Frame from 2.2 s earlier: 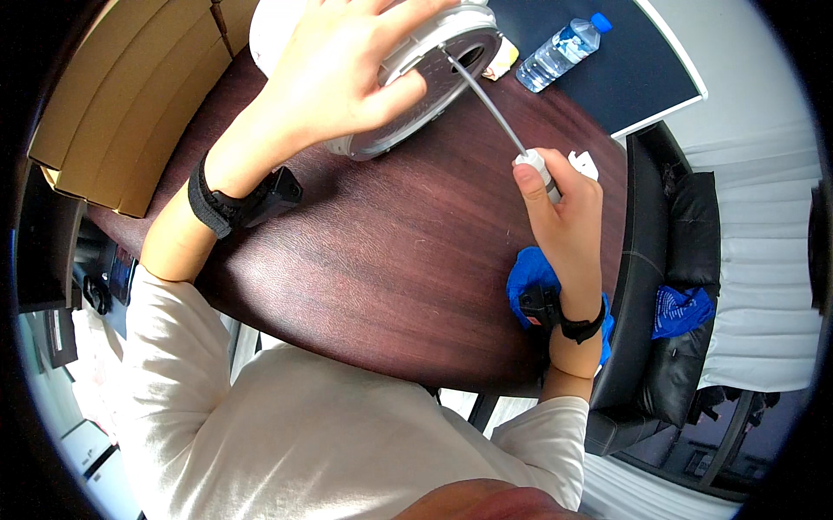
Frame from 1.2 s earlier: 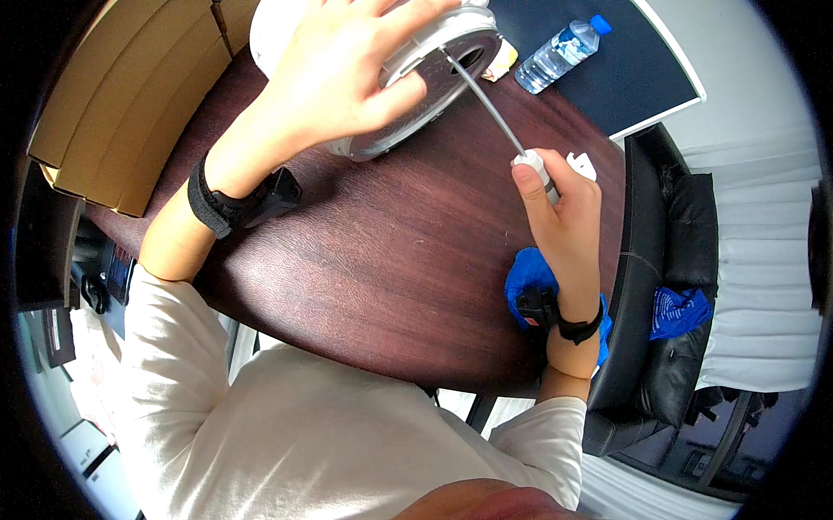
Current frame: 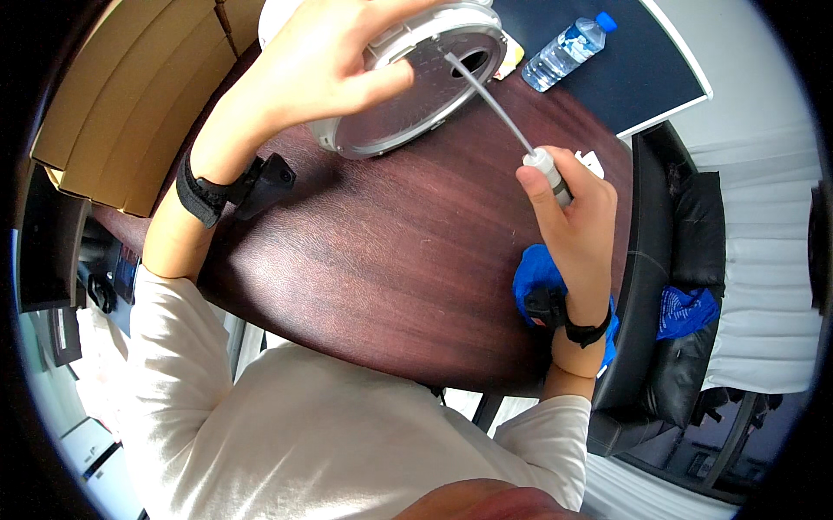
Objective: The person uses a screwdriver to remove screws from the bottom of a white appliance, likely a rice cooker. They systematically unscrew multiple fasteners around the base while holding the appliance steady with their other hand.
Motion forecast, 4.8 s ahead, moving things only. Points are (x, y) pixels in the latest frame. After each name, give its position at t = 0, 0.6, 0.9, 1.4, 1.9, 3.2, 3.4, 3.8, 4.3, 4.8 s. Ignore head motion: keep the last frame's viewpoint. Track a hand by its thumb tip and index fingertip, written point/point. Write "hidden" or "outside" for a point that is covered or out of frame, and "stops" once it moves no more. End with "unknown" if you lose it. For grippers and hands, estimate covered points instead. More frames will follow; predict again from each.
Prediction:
screwdriver with gray and white handle: (532, 152) (525, 147) (523, 147) (524, 145) (492, 171) (525, 158) (527, 160) (527, 160) (528, 158) (466, 185)
right hand: (516, 170)/(534, 163) (507, 163)/(528, 157) (506, 164)/(525, 158) (513, 157)/(516, 168) (519, 164)/(462, 206) (507, 176)/(524, 173) (510, 179)/(526, 174) (513, 177)/(526, 174) (509, 173)/(524, 174) (490, 179)/(432, 227)

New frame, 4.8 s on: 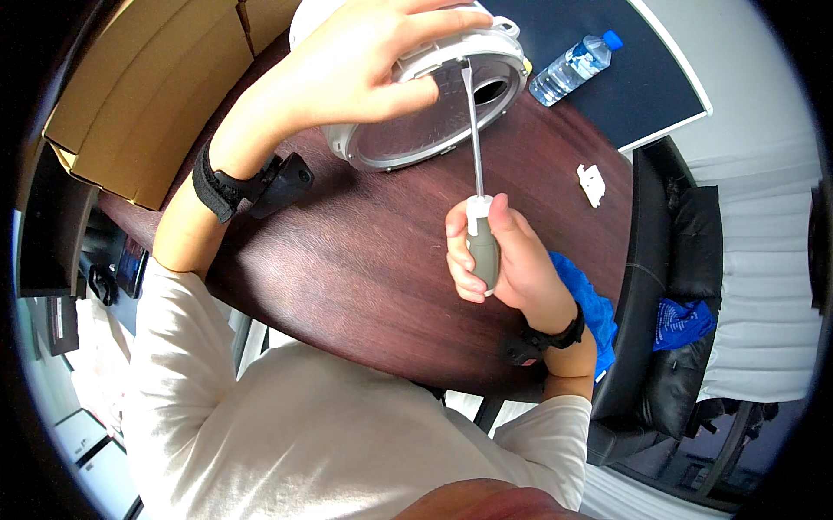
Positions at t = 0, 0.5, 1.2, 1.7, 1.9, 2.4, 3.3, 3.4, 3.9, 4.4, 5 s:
screwdriver with gray and white handle: (480, 194) (534, 176) (529, 172) (538, 155) (559, 160) (506, 163) (477, 200) (482, 204) (529, 178) (510, 175) (534, 162)
right hand: (503, 189)/(447, 232) (521, 190)/(529, 194) (515, 186)/(529, 193) (524, 175)/(534, 169) (547, 178)/(557, 172) (509, 168)/(481, 185) (508, 194)/(455, 253) (516, 188)/(468, 257) (519, 187)/(528, 212) (521, 173)/(496, 215) (519, 175)/(537, 183)

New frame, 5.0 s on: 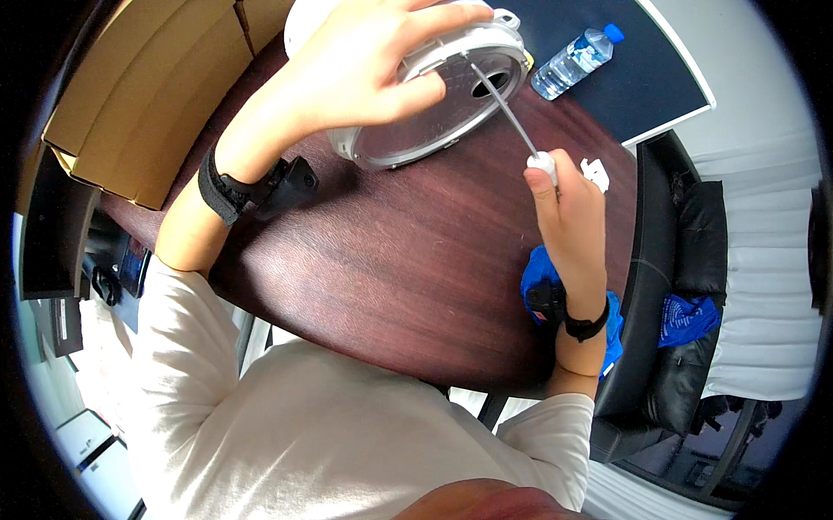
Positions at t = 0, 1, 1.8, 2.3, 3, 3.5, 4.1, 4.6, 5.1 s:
screwdriver with gray and white handle: (536, 155) (499, 164) (472, 187) (537, 168) (550, 161) (607, 133) (564, 142) (520, 160) (552, 153)
right hand: (521, 168)/(540, 177) (496, 171)/(493, 200) (497, 184)/(449, 232) (526, 180)/(538, 193) (530, 179)/(557, 168) (588, 156)/(623, 128) (556, 155)/(559, 158) (529, 162)/(500, 178) (543, 166)/(559, 166)

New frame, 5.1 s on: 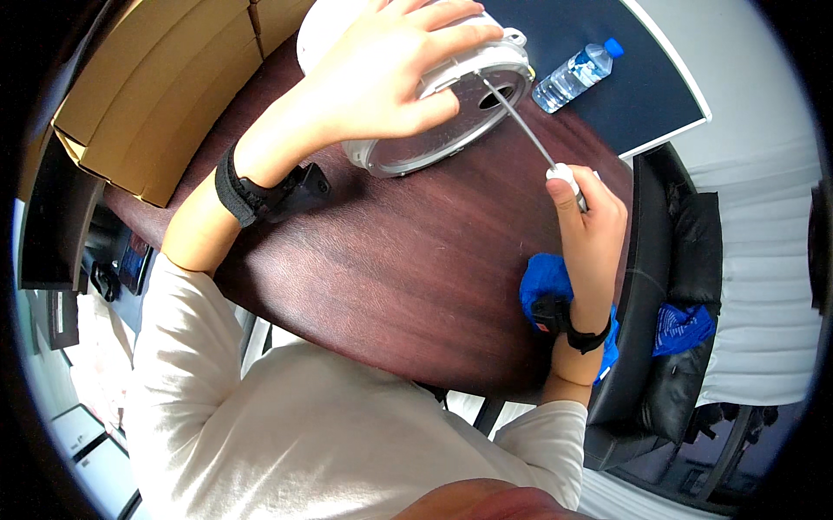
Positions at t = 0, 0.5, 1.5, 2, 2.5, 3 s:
screwdriver with gray and white handle: (552, 165) (523, 164) (563, 176) (565, 184) (552, 181) (547, 169)
right hand: (544, 177)/(558, 177) (510, 176)/(519, 182) (553, 193)/(574, 191) (558, 198)/(568, 200) (547, 196)/(555, 196) (544, 180)/(543, 186)

